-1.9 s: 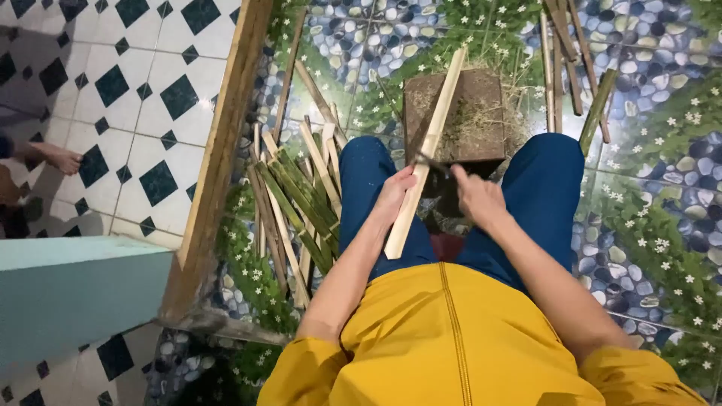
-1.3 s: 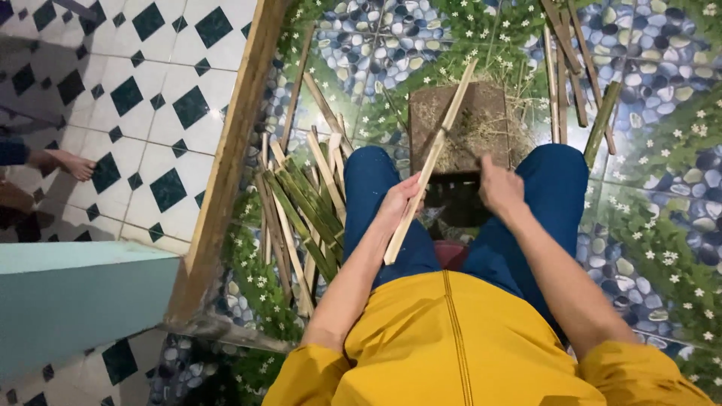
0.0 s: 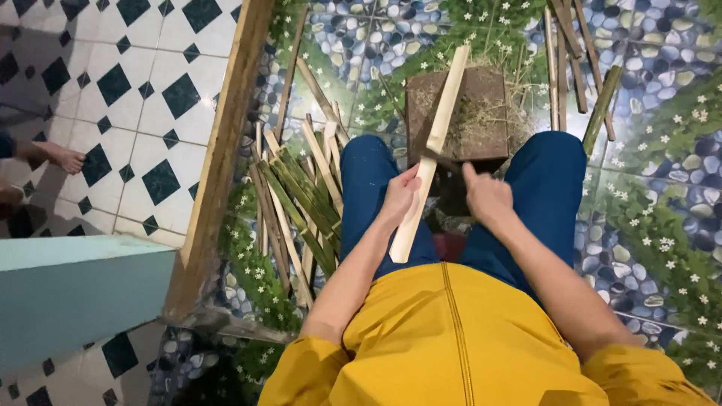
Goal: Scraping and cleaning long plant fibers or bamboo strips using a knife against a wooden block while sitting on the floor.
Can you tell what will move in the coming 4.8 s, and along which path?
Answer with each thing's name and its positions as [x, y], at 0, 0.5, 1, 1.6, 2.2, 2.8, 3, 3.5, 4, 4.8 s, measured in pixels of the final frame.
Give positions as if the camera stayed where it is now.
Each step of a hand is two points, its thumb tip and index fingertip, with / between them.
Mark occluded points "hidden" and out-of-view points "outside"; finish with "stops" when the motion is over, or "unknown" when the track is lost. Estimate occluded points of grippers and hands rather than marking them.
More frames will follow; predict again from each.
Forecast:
flat bamboo strip, pale with a green back: [431, 153] [429, 149] [426, 150] [425, 153] [424, 152] [432, 145] [428, 144] [427, 143] [427, 140] [414, 172]
dark-bladed knife: [447, 162] [446, 164] [444, 162] [447, 150] [452, 140] [455, 152] [441, 171] [433, 169] [435, 167] [463, 132]
left hand: [419, 178]/[421, 164] [418, 177]/[421, 165] [416, 178]/[423, 171] [416, 174]/[424, 175] [417, 172]/[421, 168] [416, 172]/[421, 172] [414, 168]/[420, 172] [413, 168]/[415, 188] [412, 155]/[416, 178] [403, 209]/[403, 191]
right hand: [476, 186]/[471, 175] [469, 188]/[462, 171] [461, 183]/[456, 168] [470, 179]/[463, 159] [476, 174]/[474, 156] [467, 175]/[468, 162] [461, 195]/[455, 179] [453, 192]/[447, 172] [455, 187]/[449, 168] [475, 160]/[477, 148]

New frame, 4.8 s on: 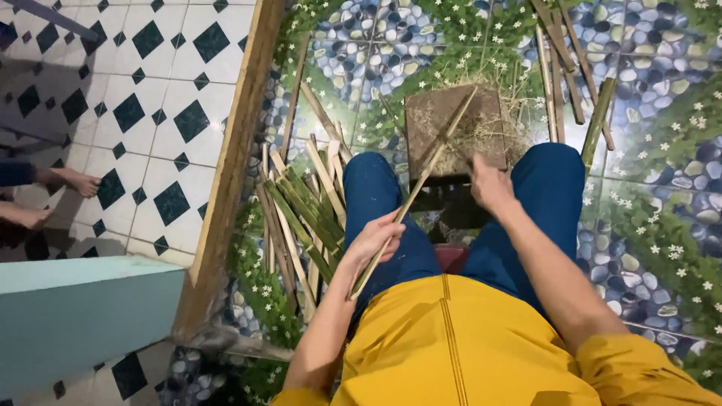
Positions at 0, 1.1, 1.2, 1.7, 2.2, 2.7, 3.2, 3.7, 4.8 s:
flat bamboo strip, pale with a green back: [414, 192] [405, 211] [407, 212] [399, 209] [398, 208] [393, 209] [405, 201] [428, 170] [419, 174]
dark-bladed knife: [460, 152] [438, 170] [454, 149] [440, 170] [445, 143] [439, 142] [473, 154] [436, 187] [450, 173]
left hand: [405, 228]/[404, 211] [392, 247]/[390, 226] [394, 248]/[392, 227] [382, 239]/[387, 229] [382, 237]/[387, 232] [379, 233]/[379, 236] [392, 219]/[406, 220] [422, 200]/[423, 195] [414, 196]/[415, 193]
right hand: [474, 178]/[475, 167] [475, 187]/[459, 171] [481, 166]/[472, 162] [465, 194]/[459, 180] [470, 171]/[464, 163] [471, 171]/[458, 147] [470, 168]/[477, 156] [465, 208]/[457, 191] [474, 202]/[471, 180]

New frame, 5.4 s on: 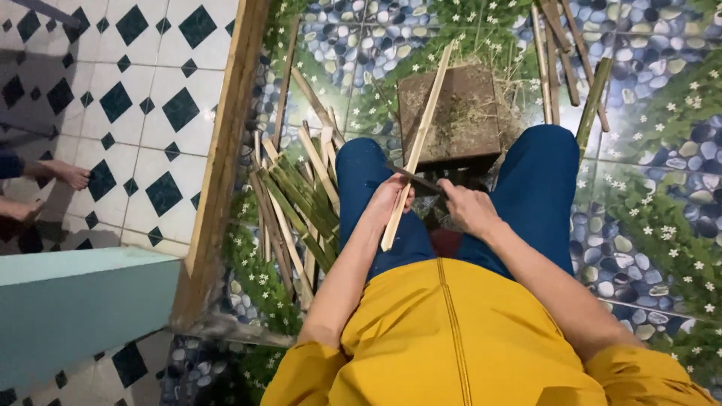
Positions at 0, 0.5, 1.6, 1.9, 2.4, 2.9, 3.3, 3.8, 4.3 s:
flat bamboo strip, pale with a green back: [419, 147] [423, 148] [422, 145] [423, 145] [424, 147] [426, 144] [426, 143] [419, 161] [401, 192]
dark-bladed knife: [420, 180] [415, 188] [420, 182] [446, 159] [437, 169] [436, 173] [454, 145] [442, 157] [470, 129]
left hand: [406, 178]/[413, 173] [414, 184]/[416, 171] [410, 179]/[414, 175] [409, 178]/[414, 170] [411, 179]/[417, 170] [415, 187]/[419, 172] [414, 190]/[413, 171] [403, 202]/[404, 185] [379, 235]/[382, 215]
right hand: [449, 203]/[442, 185] [451, 207]/[439, 191] [451, 203]/[444, 189] [463, 182]/[463, 172] [457, 189]/[453, 174] [459, 198]/[455, 181] [477, 177]/[477, 163] [466, 183]/[462, 165] [483, 158]/[484, 146]

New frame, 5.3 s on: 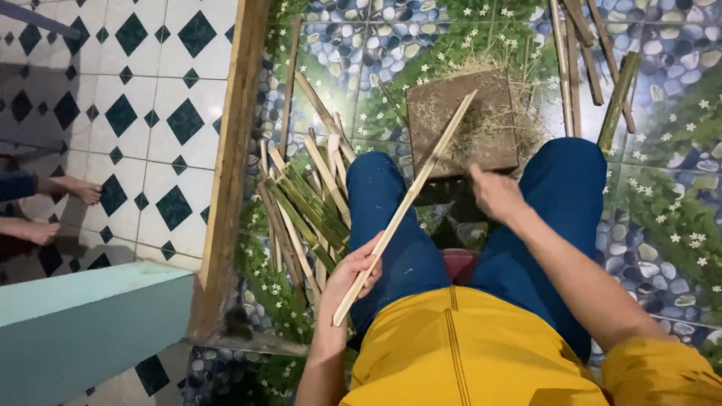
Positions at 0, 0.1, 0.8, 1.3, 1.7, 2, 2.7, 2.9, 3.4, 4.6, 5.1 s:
flat bamboo strip, pale with a green back: [406, 208] [407, 207] [398, 202] [398, 201] [397, 204] [415, 204] [436, 186] [437, 182] [437, 179] [440, 177] [443, 176]
dark-bladed knife: [456, 164] [468, 147] [461, 135] [474, 124] [485, 108] [490, 138] [487, 131] [448, 167] [455, 185] [425, 209] [429, 193]
left hand: [375, 259]/[384, 236] [375, 259]/[384, 236] [364, 254]/[376, 237] [361, 254]/[373, 243] [367, 254]/[375, 239] [389, 253]/[400, 227] [418, 233]/[417, 207] [420, 233]/[418, 207] [424, 231]/[415, 212] [426, 232]/[424, 222] [427, 231]/[419, 210]
right hand: [478, 188]/[475, 173] [483, 171]/[481, 157] [480, 164]/[481, 150] [487, 147]/[485, 134] [497, 142]/[502, 135] [485, 164]/[495, 163] [504, 168]/[508, 155] [481, 196]/[476, 182] [481, 211]/[477, 193] [469, 235]/[458, 223] [470, 218]/[459, 203]

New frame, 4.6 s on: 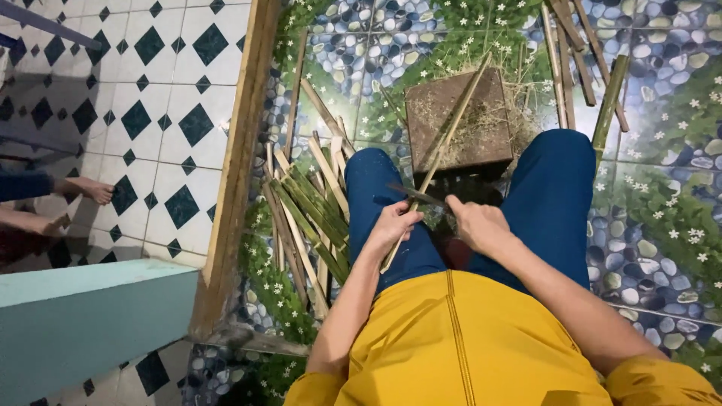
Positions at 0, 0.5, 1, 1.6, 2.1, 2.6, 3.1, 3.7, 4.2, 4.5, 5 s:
flat bamboo strip, pale with a green back: [435, 164] [438, 163] [432, 165] [431, 167] [422, 175] [417, 189] [414, 190] [409, 193] [415, 188] [410, 188] [408, 185]
dark-bladed knife: [422, 196] [425, 181] [429, 194] [419, 199] [443, 170] [451, 161] [461, 143] [483, 92] [468, 119] [482, 104] [450, 114]
left hand: [422, 217]/[421, 208] [424, 215]/[416, 197] [418, 210]/[412, 202] [418, 214]/[417, 208] [408, 225]/[403, 209] [400, 243]/[395, 225] [398, 242]/[394, 226] [395, 240]/[394, 224] [395, 242]/[394, 224] [391, 238]/[393, 230] [387, 229]/[392, 238]
right hand: [465, 220]/[454, 209] [465, 204]/[454, 191] [462, 216]/[453, 201] [460, 219]/[445, 203] [476, 195]/[469, 183] [477, 184]/[471, 175] [479, 166]/[479, 164] [502, 115]/[502, 116] [485, 148]/[487, 140] [496, 128]/[495, 126] [491, 139]/[476, 130]

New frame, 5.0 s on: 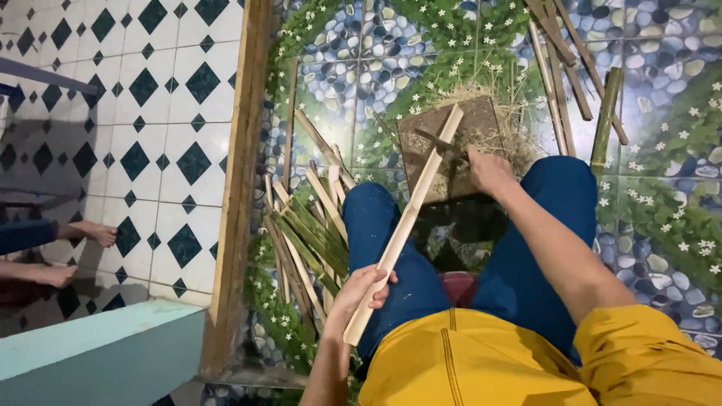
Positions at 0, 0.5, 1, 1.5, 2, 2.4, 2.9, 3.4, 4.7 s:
flat bamboo strip, pale with a green back: [406, 224] [406, 225] [406, 224] [411, 224] [410, 225] [405, 228] [437, 200] [448, 178] [406, 239]
dark-bladed knife: [444, 144] [462, 121] [482, 122] [452, 155] [465, 133] [474, 154] [474, 164] [473, 151] [421, 181]
left hand: [389, 272]/[394, 280] [388, 273]/[396, 274] [389, 275]/[396, 273] [397, 279]/[400, 267] [394, 278]/[394, 260] [389, 270]/[396, 260] [432, 251]/[435, 234] [437, 229]/[444, 225] [411, 234]/[425, 224]
right hand: [488, 168]/[472, 159] [484, 150]/[484, 147] [501, 150]/[503, 147] [477, 173]/[471, 170] [486, 160]/[484, 152] [478, 184]/[487, 188] [462, 193]/[464, 193] [447, 191]/[455, 183] [439, 191]/[432, 180]

